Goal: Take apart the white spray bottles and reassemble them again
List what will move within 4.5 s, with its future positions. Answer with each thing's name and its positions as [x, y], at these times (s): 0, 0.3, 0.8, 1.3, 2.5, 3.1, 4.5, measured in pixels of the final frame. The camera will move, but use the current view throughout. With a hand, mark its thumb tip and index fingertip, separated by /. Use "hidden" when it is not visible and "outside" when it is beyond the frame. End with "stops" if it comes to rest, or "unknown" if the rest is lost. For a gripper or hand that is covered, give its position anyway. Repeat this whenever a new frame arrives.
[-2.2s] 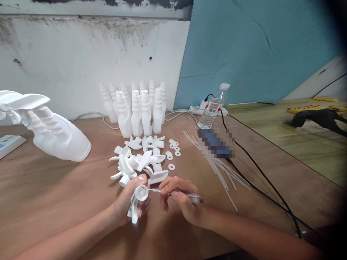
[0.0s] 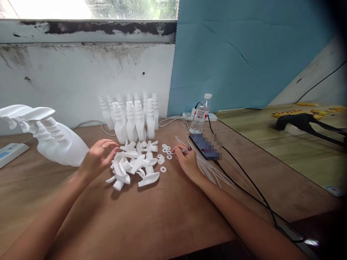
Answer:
clear-handled screwdriver: [183, 151] [180, 152] [185, 151] hidden [289, 68] [241, 69] [152, 169]
white trigger spray head: [37, 116] [37, 116] [48, 116] [159, 135] [252, 77] [209, 100] [145, 201]
white plastic bottle: [66, 146] [66, 146] [75, 147] [97, 134] hidden [108, 126] [107, 127]
thin translucent dip tube: hidden hidden hidden hidden [172, 57] [147, 80] hidden
left hand: [116, 150]/[117, 148] [45, 150]/[37, 149] [78, 154]/[63, 149] [103, 146]/[107, 145] unknown
right hand: [175, 148]/[173, 154] [173, 150]/[170, 156] [177, 144]/[172, 141] [156, 122]/[151, 135] [231, 88]/[252, 66] [202, 105]/[209, 87] [150, 183]/[156, 190]

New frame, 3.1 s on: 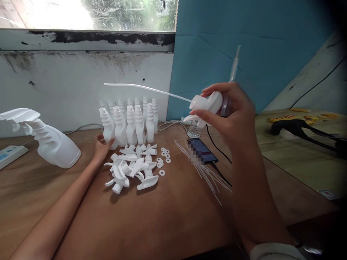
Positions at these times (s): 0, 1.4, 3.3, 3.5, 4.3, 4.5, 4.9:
clear-handled screwdriver: [232, 81] [152, 172] hidden [171, 190] [162, 183] [163, 185] [162, 189]
white trigger spray head: [205, 107] [144, 202] [141, 195] [142, 200] [140, 203] [142, 207] [142, 208]
white ring washer: hidden hidden [147, 195] [149, 199] [148, 206] [149, 209] [149, 210]
left hand: [114, 138]/[103, 136] [157, 210]/[158, 205] [152, 199]/[154, 190] [152, 203]/[156, 195] [153, 217]/[160, 212] [153, 221]/[161, 216] [153, 224]/[161, 218]
right hand: [199, 112]/[204, 95] [150, 185]/[155, 193] unknown

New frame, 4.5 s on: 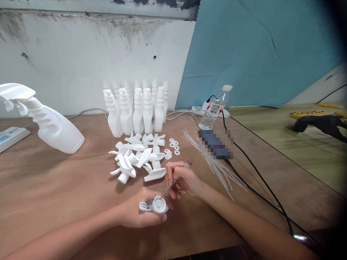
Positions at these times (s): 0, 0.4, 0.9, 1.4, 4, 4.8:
clear-handled screwdriver: [176, 181] [174, 184] [173, 180] [178, 199] [171, 153] [276, 76]
white trigger spray head: [155, 206] [154, 206] [153, 201] [148, 191] hidden hidden
white trigger spray head: [18, 94] [18, 94] [18, 94] [18, 94] [136, 134] [225, 96]
white plastic bottle: [59, 130] [59, 130] [59, 130] [59, 130] [141, 212] [133, 176]
white ring washer: [159, 204] [158, 205] [156, 198] [149, 180] hidden hidden
left hand: [164, 218]/[172, 213] [164, 221]/[172, 214] [165, 214]/[173, 209] [163, 200]/[159, 201] [113, 138]/[92, 101] [158, 182]/[143, 216]
right hand: [173, 178]/[172, 182] [171, 178]/[171, 182] [172, 175]/[171, 178] [170, 195]/[161, 198] [121, 169]/[122, 141] unknown

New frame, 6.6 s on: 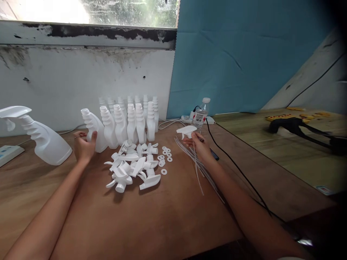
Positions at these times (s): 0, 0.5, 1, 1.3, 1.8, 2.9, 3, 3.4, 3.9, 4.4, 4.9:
clear-handled screwdriver: [200, 138] [198, 138] [167, 178] [173, 183] [174, 190] [166, 179] [165, 179] [161, 182] [169, 165] [182, 153] [183, 152]
white trigger spray head: [187, 131] [183, 133] [146, 184] [139, 184] [144, 186] [140, 191] [141, 192] [141, 195] [145, 197] [126, 154] [128, 156]
thin translucent dip tube: [197, 171] [190, 167] stops
white ring washer: hidden hidden [146, 186] [140, 184] [149, 188] [141, 193] [142, 194] [143, 195] [166, 158] hidden hidden
left hand: [97, 133]/[86, 134] [115, 132]/[114, 132] [143, 180]/[147, 180] [141, 174]/[142, 181] [146, 177]/[145, 182] [145, 183]/[145, 186] [145, 184]/[146, 187] [147, 185]/[147, 189] [148, 185]/[147, 189] [126, 156]/[127, 152] [74, 147]/[60, 138]
right hand: [191, 132]/[190, 133] [186, 136]/[186, 130] [161, 186]/[148, 169] [167, 181]/[161, 185] [166, 184]/[166, 196] [163, 176]/[160, 181] [162, 175]/[160, 180] [161, 177]/[159, 182] [169, 161]/[168, 164] [177, 151]/[174, 154] [178, 151]/[176, 153]

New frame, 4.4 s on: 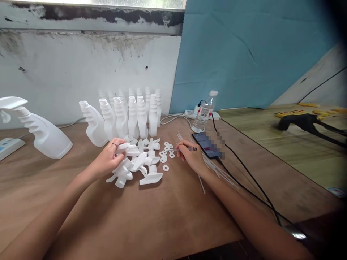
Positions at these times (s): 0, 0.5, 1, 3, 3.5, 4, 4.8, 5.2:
clear-handled screwdriver: [185, 149] [187, 149] [191, 148] [209, 136] [193, 147] [184, 148] [172, 175] [173, 177]
white trigger spray head: [11, 105] [11, 105] hidden [196, 140] [187, 143] [171, 153] [154, 185] [150, 187]
white plastic bottle: [50, 137] [50, 137] hidden [51, 130] [95, 126] stops
thin translucent dip tube: hidden hidden hidden [157, 113] [176, 101] [187, 115] [185, 137] [187, 143]
left hand: [126, 152]/[127, 147] [71, 142]/[57, 132] unknown
right hand: [180, 147]/[177, 150] [181, 147]/[179, 150] [189, 137]/[177, 138] [186, 140]/[194, 134] [182, 142]/[186, 136] [176, 148]/[176, 148] [164, 165]/[172, 176] [161, 176]/[168, 190]

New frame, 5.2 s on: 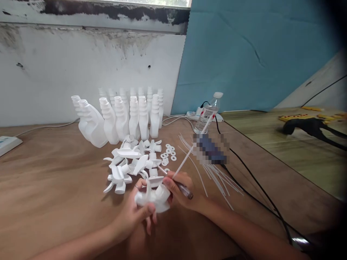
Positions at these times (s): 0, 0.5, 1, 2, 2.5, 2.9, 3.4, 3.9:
clear-handled screwdriver: [177, 183] [207, 148] [202, 148] [193, 203] [183, 190] [178, 184] [174, 182] [169, 179]
white trigger spray head: [153, 197] [149, 229] [147, 194] [149, 196] [146, 200] stops
thin translucent dip tube: [192, 147] [220, 123] [191, 139] [178, 148] stops
white ring washer: hidden hidden [156, 193] [160, 195] [155, 199] [153, 197] [153, 199] [154, 188]
left hand: [155, 205]/[152, 194] [160, 228]/[159, 226] [156, 202]/[158, 192] [156, 204]/[157, 194] [148, 205]/[152, 201] [145, 206]/[149, 200] [142, 203]/[148, 201] [143, 202]/[149, 199]
right hand: [164, 182]/[172, 197] [193, 140]/[199, 156] [193, 150]/[207, 155] [180, 203]/[183, 205] [177, 186]/[174, 199] [176, 180]/[174, 187] [172, 177]/[172, 182] [167, 174]/[166, 178]

